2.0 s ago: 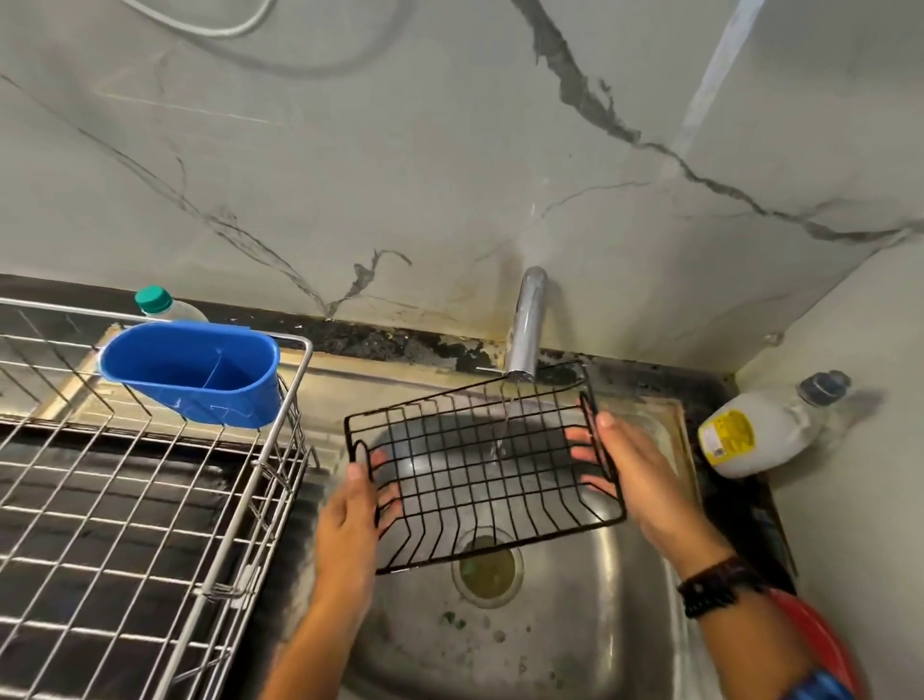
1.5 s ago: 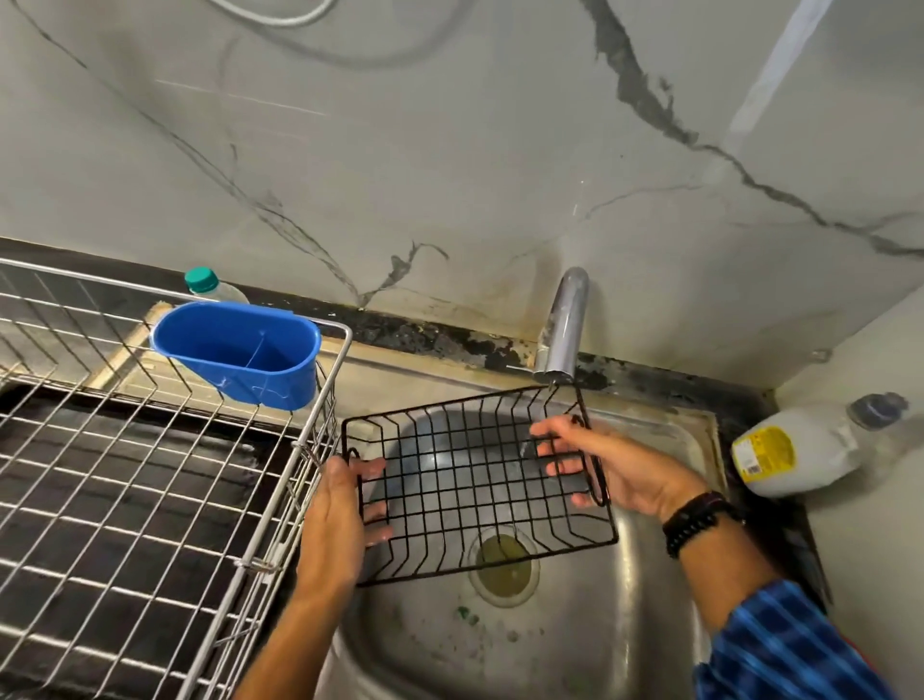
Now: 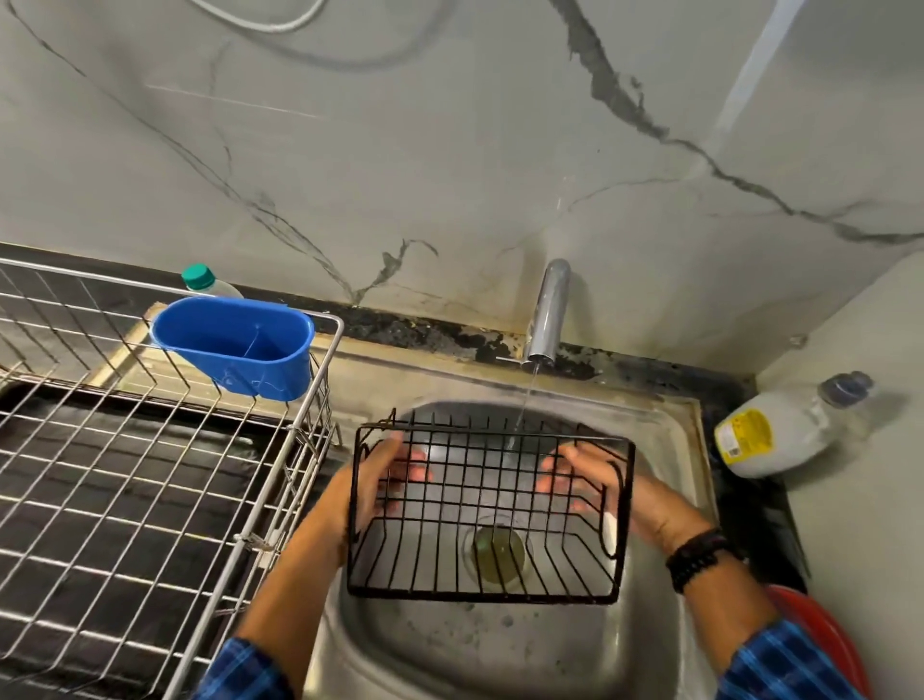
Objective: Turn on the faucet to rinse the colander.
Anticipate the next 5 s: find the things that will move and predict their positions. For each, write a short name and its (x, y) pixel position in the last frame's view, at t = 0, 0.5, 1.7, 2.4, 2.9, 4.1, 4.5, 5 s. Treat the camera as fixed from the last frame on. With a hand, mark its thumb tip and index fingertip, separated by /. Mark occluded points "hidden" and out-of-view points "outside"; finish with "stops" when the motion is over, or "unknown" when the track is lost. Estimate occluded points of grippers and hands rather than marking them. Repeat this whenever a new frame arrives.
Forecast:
black wire basket colander: (491, 508) (540, 455) (628, 463) (519, 469) (472, 438) (463, 417) (465, 428) (529, 423)
left hand: (401, 436)/(426, 458) (425, 408)/(451, 418) (496, 380)/(535, 400) (404, 432)/(456, 455) (357, 442)/(394, 439) (355, 421)/(405, 419) (343, 418)/(394, 409) (417, 392)/(446, 395)
right hand: (557, 449)/(545, 459) (618, 445)/(578, 439) (711, 464)/(688, 445) (576, 437)/(559, 440) (540, 410)/(521, 395) (556, 392)/(516, 395) (539, 421)/(527, 409) (610, 418)/(582, 411)

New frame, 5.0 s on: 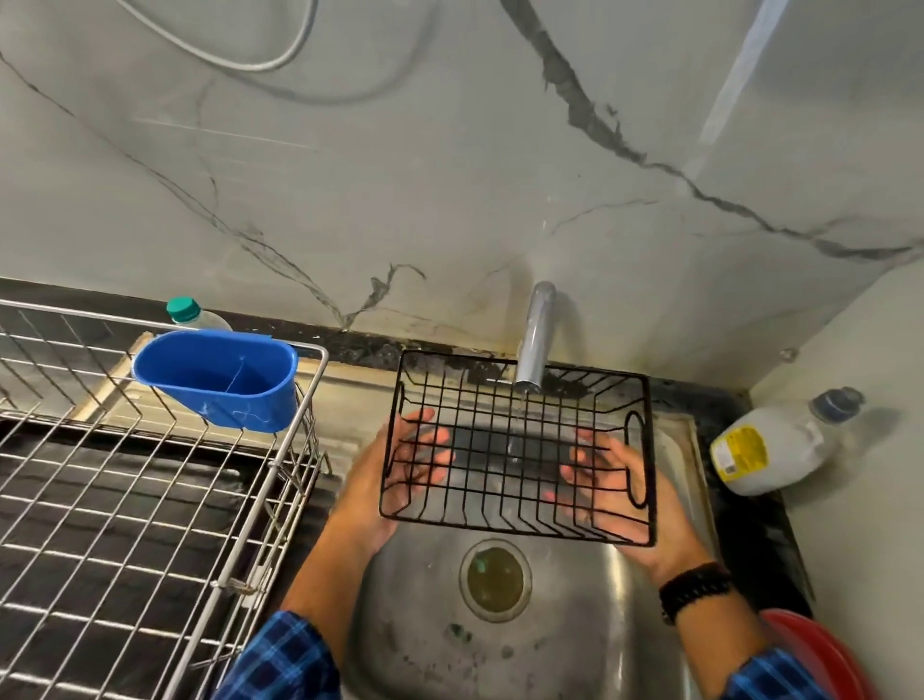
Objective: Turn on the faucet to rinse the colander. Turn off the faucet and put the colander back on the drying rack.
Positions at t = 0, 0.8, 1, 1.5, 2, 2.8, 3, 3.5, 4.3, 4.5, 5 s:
black wire basket colander: (520, 447) (595, 490) (592, 491) (558, 588) (555, 515) (557, 524) (560, 523) (549, 522) (576, 546) (582, 549) (579, 610)
thin chrome faucet lever: (500, 382) (500, 382) (500, 382) (500, 382) (500, 380) (499, 382) (500, 380) (515, 358) hidden hidden hidden
left hand: (404, 419)/(435, 420) (481, 423)/(505, 445) (472, 438)/(501, 449) (472, 378)/(475, 369) (490, 385)/(497, 378) (488, 375)/(498, 387) (486, 370)/(498, 382) (524, 369)/(519, 370) (462, 398)/(459, 427) (445, 465)/(468, 474) (421, 550)/(427, 517)
right hand: (601, 440)/(573, 433) (674, 493)/(645, 481) (668, 498)/(640, 495) (649, 606)/(623, 596) (635, 527)/(609, 516) (629, 541)/(602, 529) (629, 541)/(603, 529) (618, 540)/(593, 526) (657, 569)/(623, 553) (663, 560)/(625, 556) (775, 557)/(687, 561)

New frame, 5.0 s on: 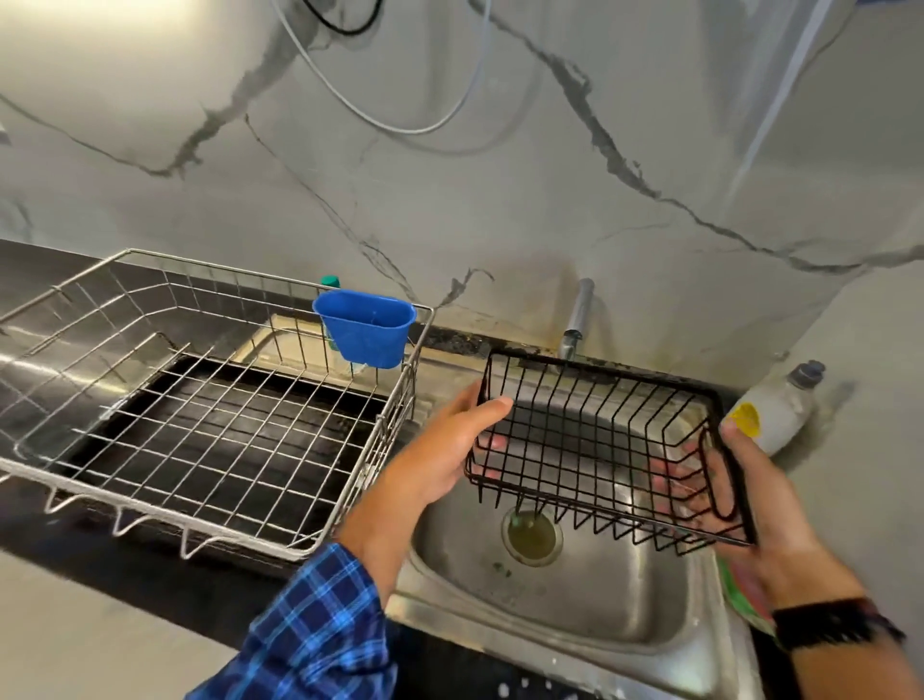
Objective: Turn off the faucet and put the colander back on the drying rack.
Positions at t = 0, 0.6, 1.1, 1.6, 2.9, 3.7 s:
black wire basket colander: (606, 450) (491, 442) (319, 397) (213, 360) (229, 411) (217, 409)
left hand: (511, 398)/(512, 387) (326, 351)/(370, 374) (182, 335)/(217, 359) (103, 301)/(149, 328) (148, 375)/(151, 387) (133, 384)/(133, 398)
right hand: (732, 418)/(681, 438) (640, 392)/(602, 422) (444, 343)/(429, 357) (301, 325)/(314, 349) (302, 418)/(308, 418) (297, 428)/(295, 431)

